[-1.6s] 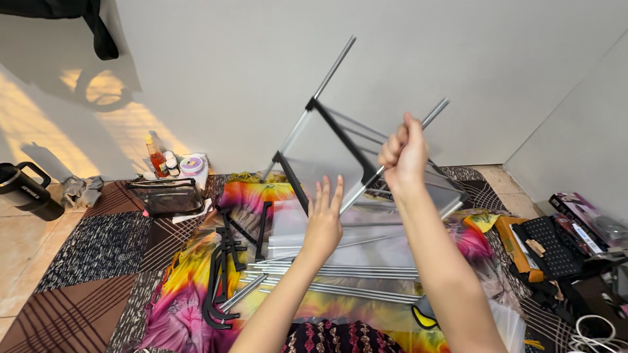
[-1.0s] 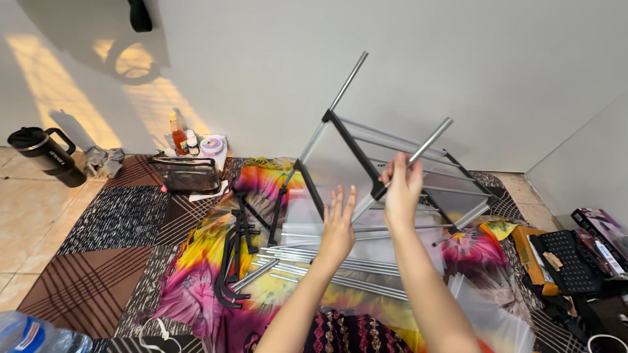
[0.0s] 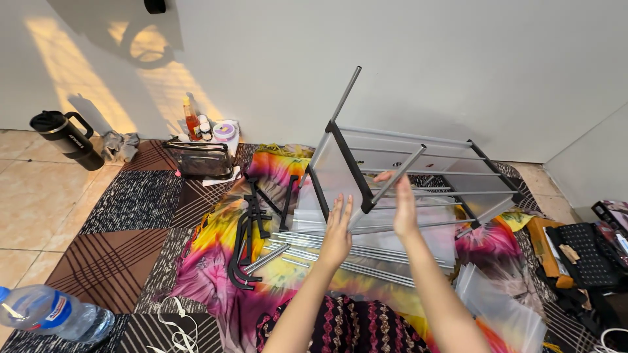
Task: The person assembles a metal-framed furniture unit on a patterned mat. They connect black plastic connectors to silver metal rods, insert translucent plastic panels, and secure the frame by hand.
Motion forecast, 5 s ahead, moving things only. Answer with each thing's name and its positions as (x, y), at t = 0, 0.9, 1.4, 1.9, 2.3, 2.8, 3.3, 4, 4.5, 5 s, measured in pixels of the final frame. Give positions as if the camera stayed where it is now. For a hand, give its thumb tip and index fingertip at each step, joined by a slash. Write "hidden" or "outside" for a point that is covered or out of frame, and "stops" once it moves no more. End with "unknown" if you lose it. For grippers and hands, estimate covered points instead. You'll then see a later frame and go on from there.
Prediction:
metal rack frame with translucent panels: (402, 181) (386, 180) (383, 182) (384, 185) (386, 186) (393, 192) stops
short silver metal rod: (397, 176) (302, 193) (306, 200) (302, 202) (302, 201) (302, 197) (302, 196) (301, 196) (305, 205) (305, 205)
left hand: (343, 233)/(350, 198) (320, 194)/(318, 191) (320, 182)/(313, 208) (317, 184)/(312, 203) (315, 187)/(307, 213) (308, 179)/(307, 202) (314, 187)/(313, 205) (312, 186)/(315, 199) (249, 201)/(279, 189) (308, 233)/(297, 209)
right hand: (401, 181)/(384, 182) (380, 194)/(385, 202) (383, 202)/(390, 213) (379, 203)/(386, 213) (381, 202)/(388, 212) (384, 205)/(389, 217) stops

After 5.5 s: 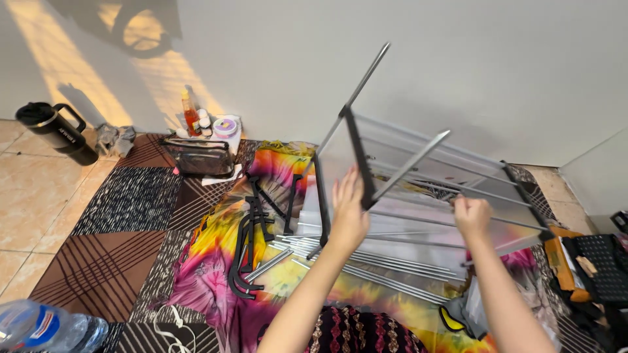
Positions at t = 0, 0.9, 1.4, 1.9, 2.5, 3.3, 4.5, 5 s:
metal rack frame with translucent panels: (417, 191) (503, 152) (512, 159) (497, 158) (505, 153) (536, 162) (437, 134) (359, 109)
short silver metal rod: (410, 165) outside outside outside outside outside outside (477, 117)
left hand: (360, 209)/(362, 176) (518, 158)/(548, 121) (512, 182)/(601, 139) (522, 166)/(584, 115) (517, 174)/(599, 126) (536, 181)/outside (510, 43)/outside (408, 86)/(427, 50)
right hand: (457, 197)/(454, 205) outside outside outside outside outside (584, 73)/outside (456, 83)/(452, 121)

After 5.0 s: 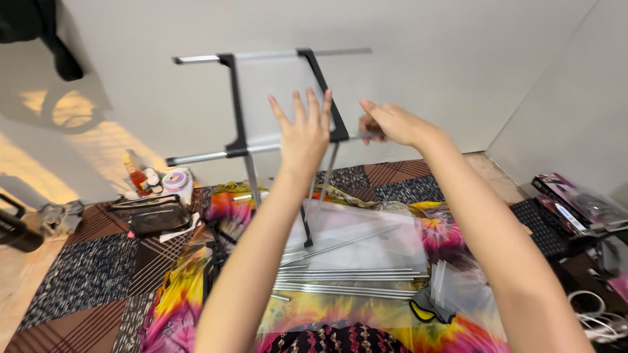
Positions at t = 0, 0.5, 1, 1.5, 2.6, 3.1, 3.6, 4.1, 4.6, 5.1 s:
short silver metal rod: (385, 134) (372, 134) (381, 143) (383, 143) (381, 145) (387, 151) (383, 152) (381, 150) (381, 149) (372, 158)
left hand: (321, 120)/(326, 89) (302, 132)/(315, 101) (309, 135)/(323, 107) (306, 136)/(324, 107) (306, 137)/(324, 109) (301, 144)/(332, 114) (310, 136)/(329, 108) (307, 136)/(328, 108) (302, 136)/(318, 108) (303, 128)/(306, 107)
right hand: (358, 111)/(368, 141) (345, 123)/(355, 140) (347, 131)/(361, 153) (344, 130)/(362, 150) (345, 130)/(357, 151) (355, 141)/(362, 149) (355, 132)/(366, 154) (349, 142)/(357, 153) (352, 150)/(359, 147) (375, 164)/(365, 149)

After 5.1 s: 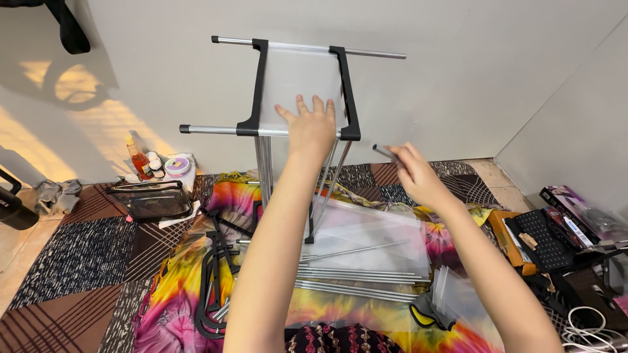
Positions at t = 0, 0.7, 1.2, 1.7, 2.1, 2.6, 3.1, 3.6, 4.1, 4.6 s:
short silver metal rod: (394, 158) (399, 173) (356, 197) (279, 257) (268, 284) (289, 269) (363, 265) (422, 271) (425, 271) hidden
short silver metal rod: (222, 310) (222, 310) (222, 310) (222, 310) (231, 294) (254, 266) (354, 259) (415, 268) (419, 266) hidden
left hand: (323, 119)/(328, 97) (327, 155)/(324, 131) (347, 186)/(350, 180) (258, 257)/(254, 250) (232, 301)/(228, 292) (264, 276)/(266, 276) (359, 267)/(360, 267) (396, 280)/(395, 283) (394, 265)/(398, 265) (353, 184)/(351, 174)
right hand: (397, 164)/(387, 148) (404, 170)/(397, 149) (368, 210)/(361, 195) (296, 261)/(292, 256) (283, 281)/(280, 276) (295, 281)/(293, 276) (363, 280)/(363, 273) (414, 275)/(414, 274) (418, 272)/(428, 266) (362, 174)/(373, 156)

